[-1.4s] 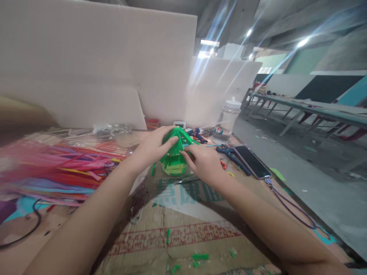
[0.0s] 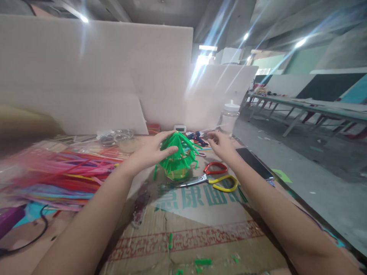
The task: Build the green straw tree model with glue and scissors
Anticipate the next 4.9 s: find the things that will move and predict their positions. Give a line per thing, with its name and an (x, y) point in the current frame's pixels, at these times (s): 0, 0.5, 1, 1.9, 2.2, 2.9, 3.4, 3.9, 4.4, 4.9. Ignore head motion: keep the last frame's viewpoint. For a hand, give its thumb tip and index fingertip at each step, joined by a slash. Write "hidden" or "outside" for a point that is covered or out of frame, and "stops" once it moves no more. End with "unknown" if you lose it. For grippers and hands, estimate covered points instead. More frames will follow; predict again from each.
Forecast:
blue hot glue gun: (198, 138) (196, 136) (199, 132) (213, 148) (211, 149) (210, 150) (211, 149) (210, 151) (208, 153) (209, 150)
right hand: (208, 140)/(206, 136) (197, 145)/(197, 139) (199, 139)/(200, 138) (207, 158)/(210, 156) (206, 160)/(213, 156) (206, 161)/(213, 157) (206, 159)/(212, 156) (205, 162)/(213, 158) (205, 164)/(210, 159) (205, 162)/(212, 157)

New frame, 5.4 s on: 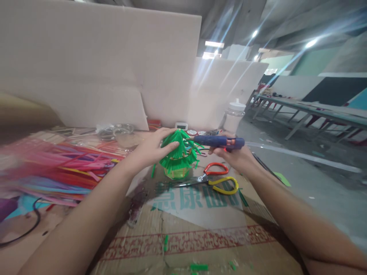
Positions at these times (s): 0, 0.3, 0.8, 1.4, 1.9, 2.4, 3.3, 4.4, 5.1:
blue hot glue gun: hidden (214, 133) (199, 135) (202, 139) stops
right hand: (211, 149)/(212, 145) (211, 137)/(210, 139) (196, 142)/(198, 142) (207, 149)/(205, 149) (208, 148)/(205, 151) (188, 153)/(192, 160) (187, 152)/(191, 163) (184, 159)/(184, 150) (182, 163)/(186, 147)

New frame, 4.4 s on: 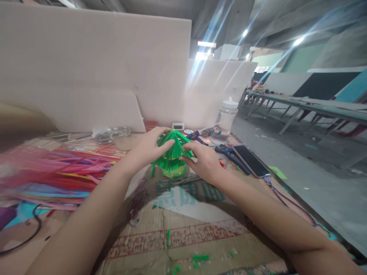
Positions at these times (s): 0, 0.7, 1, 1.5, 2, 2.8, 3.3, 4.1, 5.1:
right hand: (181, 157)/(180, 148) (180, 161)/(183, 145) (179, 158)/(181, 145) (179, 156)/(179, 145) (184, 155)/(183, 152) (181, 156)/(183, 154) (181, 157)/(180, 146) (181, 157)/(180, 145) (184, 152)/(184, 159)

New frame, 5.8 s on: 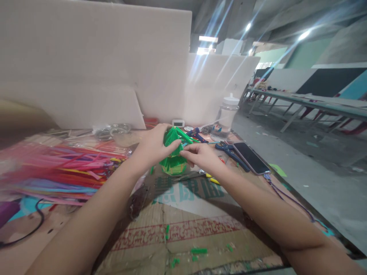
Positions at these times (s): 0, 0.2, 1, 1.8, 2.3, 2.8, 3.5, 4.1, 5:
short green straw piece: (199, 251) (199, 251) (199, 251) (199, 251) (199, 251) (199, 251) (199, 251) (199, 251) (198, 198)
left hand: (180, 141)/(174, 129) (180, 141)/(174, 129) (179, 140)/(174, 129) (153, 128)/(151, 127) (150, 160)/(146, 164) (152, 162)/(146, 165) (198, 250)/(200, 245) (180, 179)/(182, 181) (188, 197)/(190, 201)
right hand: (179, 152)/(185, 161) (179, 153)/(184, 161) (178, 155)/(184, 163) (209, 128)/(210, 133) (208, 130)/(211, 134) (208, 129)/(207, 137) (201, 138)/(200, 140) (199, 142)/(199, 146) (196, 146)/(198, 151)

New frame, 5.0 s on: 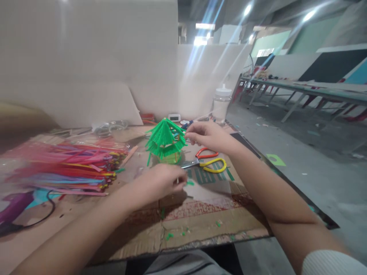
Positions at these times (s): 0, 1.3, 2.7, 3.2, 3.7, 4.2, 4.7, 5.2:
short green straw piece: (190, 183) hidden hidden hidden hidden hidden (162, 123) (163, 133)
left hand: (181, 183)/(183, 186) (167, 126)/(165, 116) (171, 135)/(169, 119) (170, 134)/(168, 119) (170, 136)/(169, 120) (166, 126)/(168, 118) (162, 128)/(166, 125) (154, 141)/(156, 141)
right hand: (185, 136)/(188, 141) (176, 145)/(180, 152) (173, 144)/(175, 151) (174, 145)/(176, 148) (172, 145)/(177, 149) (179, 138)/(182, 142) (188, 139)/(187, 141) (212, 164)/(196, 157)

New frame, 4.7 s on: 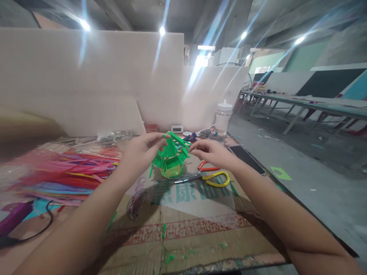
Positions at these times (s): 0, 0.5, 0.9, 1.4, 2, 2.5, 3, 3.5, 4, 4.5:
red and yellow handled scissors: (205, 176) (204, 175) (212, 166) (206, 164) (206, 164) (206, 165) (214, 154) (215, 155) (205, 166) (204, 168)
short green straw piece: (167, 137) (167, 146) (167, 154) (167, 163) (167, 164) (167, 163) (177, 206) (169, 176) (164, 157) (169, 163)
left hand: (166, 141)/(170, 138) (158, 153)/(160, 153) (155, 154)/(157, 156) (165, 163)/(166, 163) (164, 164)/(166, 162) (163, 164)/(167, 162) (170, 181)/(169, 185) (166, 174)/(166, 176) (158, 159)/(159, 160) (161, 163)/(164, 163)
right hand: (191, 151)/(189, 153) (214, 177)/(198, 169) (207, 177)/(200, 162) (203, 174)/(205, 158) (202, 174)/(205, 160) (202, 176)/(204, 164) (206, 161)/(210, 151) (207, 162)/(210, 151) (200, 177)/(202, 164) (199, 183)/(202, 166)

